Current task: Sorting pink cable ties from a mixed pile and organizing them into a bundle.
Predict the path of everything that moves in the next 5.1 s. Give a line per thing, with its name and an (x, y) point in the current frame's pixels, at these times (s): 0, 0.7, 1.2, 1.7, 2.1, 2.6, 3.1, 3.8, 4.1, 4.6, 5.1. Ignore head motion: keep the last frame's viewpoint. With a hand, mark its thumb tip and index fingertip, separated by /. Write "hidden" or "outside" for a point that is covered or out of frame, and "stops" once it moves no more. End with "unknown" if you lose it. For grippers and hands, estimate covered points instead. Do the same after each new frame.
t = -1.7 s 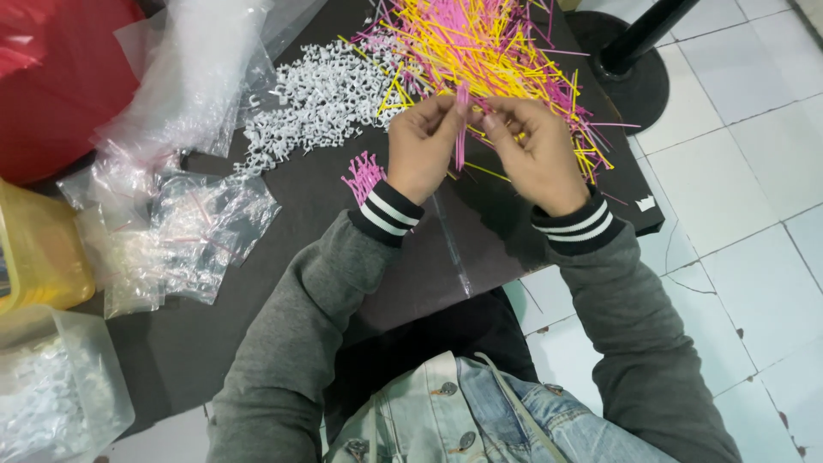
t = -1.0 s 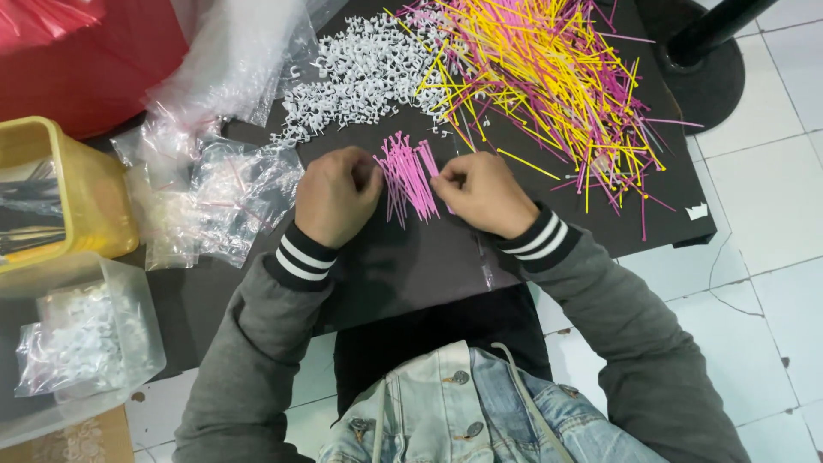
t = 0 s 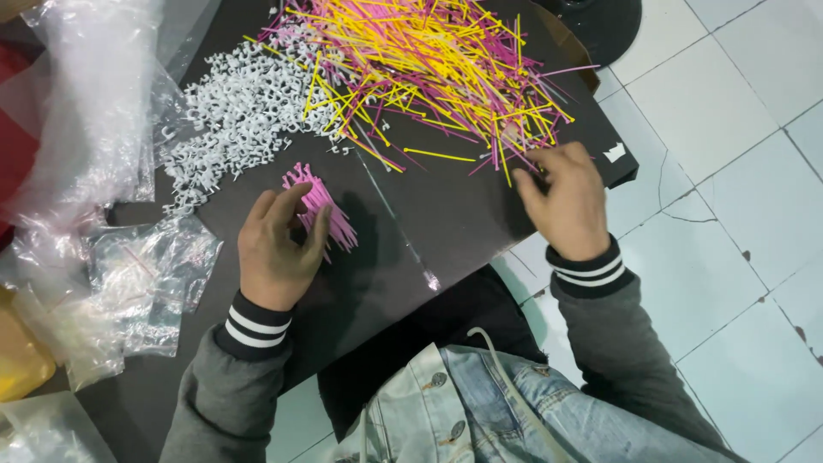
pair of pink cable ties: hidden hidden hidden hidden (534, 130) (543, 110) (337, 172) hidden hidden hidden hidden
left hand: (326, 209)/(309, 187) (320, 201)/(315, 189) (321, 203)/(315, 189) (320, 204)/(317, 191) (323, 205)/(318, 193) (323, 207)/(319, 194) (324, 258)/(248, 187) (361, 264)/(257, 176) (354, 253)/(269, 174) (345, 261)/(259, 171) (338, 258)/(257, 167)
right hand: (517, 174)/(526, 157) (538, 163)/(541, 163) (522, 144)/(533, 148) (509, 143)/(525, 144) (526, 147)/(535, 149) (538, 126)/(541, 133) (349, 188)/(360, 191) (306, 165)/(272, 145) (309, 173)/(283, 169) (332, 187)/(303, 172) (324, 175)/(289, 160)

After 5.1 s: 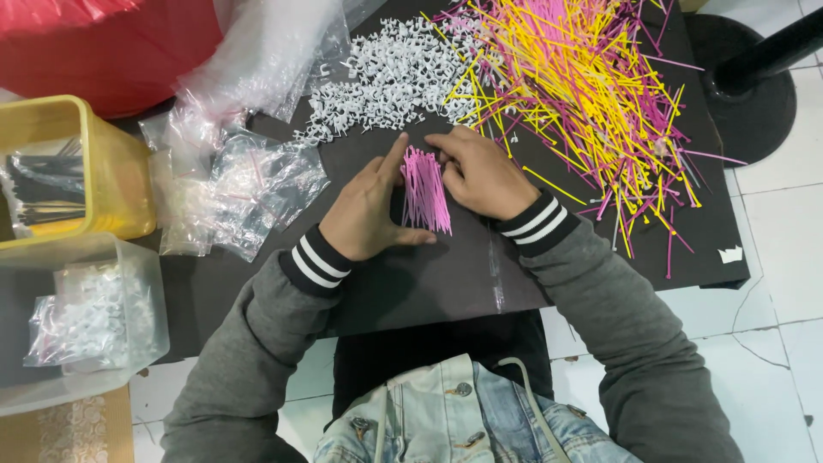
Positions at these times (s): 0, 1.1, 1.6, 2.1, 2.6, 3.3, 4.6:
left hand: (432, 245)/(401, 135) (460, 213)/(447, 154) (619, 249)/(616, 223) (617, 237)/(617, 215) (598, 232)/(600, 212) (585, 236)/(574, 210) (572, 177)/(568, 178)
right hand: (451, 165)/(426, 140) (522, 190)/(513, 161) (733, 176)/(730, 166) (730, 177)/(722, 181) (665, 193)/(661, 186) (653, 201)/(644, 190) (614, 168)/(629, 125)

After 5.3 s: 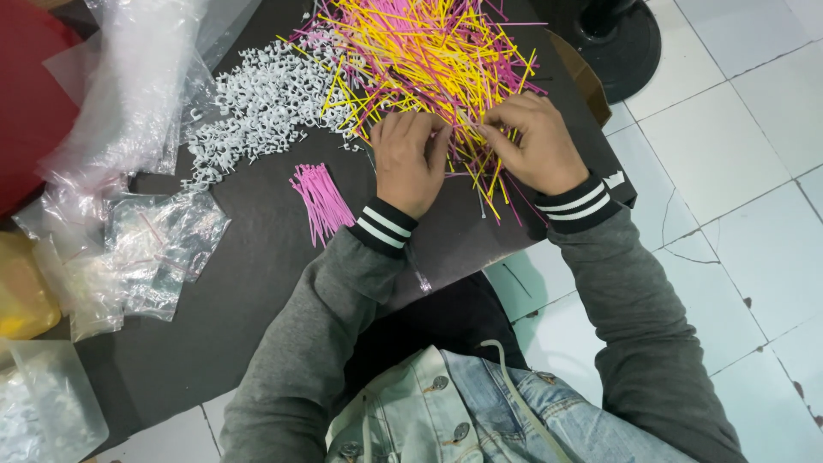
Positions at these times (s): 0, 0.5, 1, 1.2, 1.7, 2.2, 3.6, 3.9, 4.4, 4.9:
small bunch of pink cable ties: hidden (426, 130) (414, 120) (414, 120) (415, 124) (414, 123) (415, 136) (418, 144) (424, 151) (429, 143)
left hand: (448, 129)/(441, 133) (419, 104)/(413, 108) (411, 108)/(421, 116) (413, 110)/(421, 116) (415, 114)/(420, 121) (415, 112)/(419, 124) (409, 126)/(423, 111) (413, 126)/(429, 121) (421, 127)/(431, 129) (460, 130)/(456, 146)
right hand: (481, 129)/(482, 128) (483, 132)/(481, 122) (478, 128)/(494, 124) (478, 113)/(488, 113) (478, 90)/(492, 109) (512, 70)/(501, 71) (462, 118)/(470, 109) (464, 107)/(467, 105) (479, 79)/(488, 98) (477, 83)/(484, 85)

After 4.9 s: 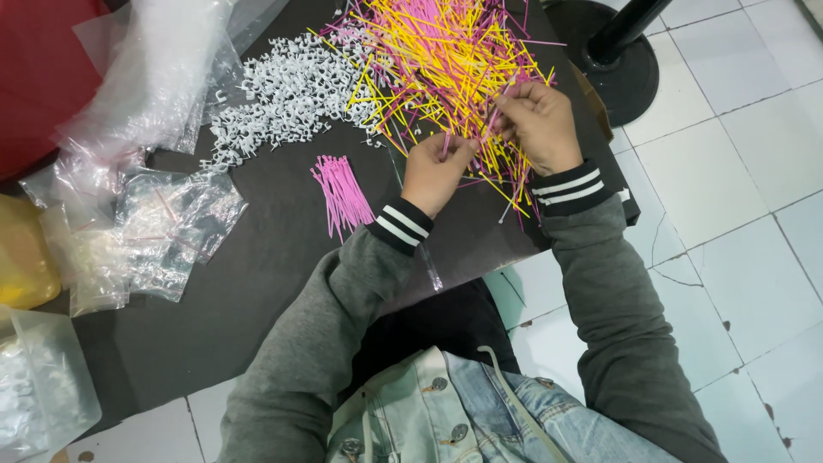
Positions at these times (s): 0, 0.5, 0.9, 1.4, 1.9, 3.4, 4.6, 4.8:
small bunch of pink cable ties: (445, 150) (450, 150) (439, 138) (439, 140) (419, 130) (424, 129) (433, 132) (434, 133)
left hand: (477, 141)/(470, 156) (479, 143)/(476, 150) (458, 131)/(452, 142) (450, 126)/(455, 142) (424, 115)/(437, 133) (426, 116)/(440, 130) (449, 127)/(453, 106) (442, 132)/(445, 108)
right hand: (496, 98)/(502, 101) (492, 109)/(498, 108) (496, 123)/(515, 106) (456, 161)/(464, 175) (474, 96)/(503, 126) (494, 97)/(493, 98) (448, 160)/(443, 163) (461, 163)/(458, 166)

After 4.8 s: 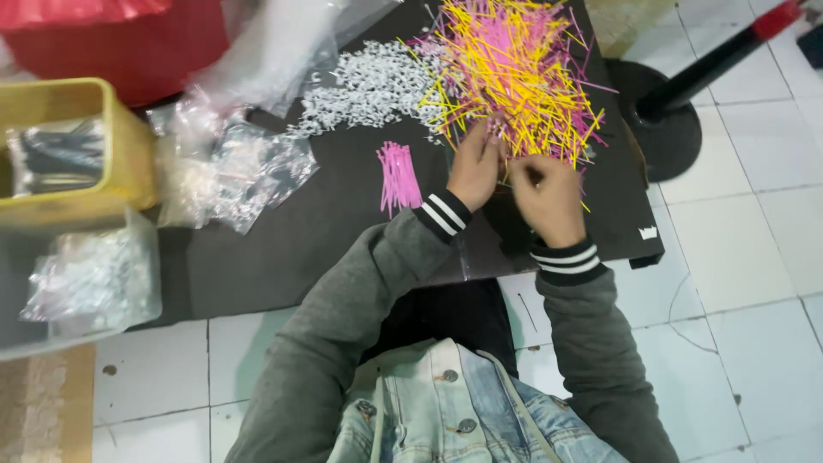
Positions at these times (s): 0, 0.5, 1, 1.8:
small bunch of pink cable ties: (491, 139) (448, 186) (425, 172) (412, 153)
left hand: (498, 139)/(505, 119) (463, 160)/(470, 163) (429, 137)/(446, 142) (376, 165)/(370, 157)
right hand: (513, 164)/(508, 168) (486, 156)/(467, 133) (442, 170)/(433, 175) (408, 159)/(419, 175)

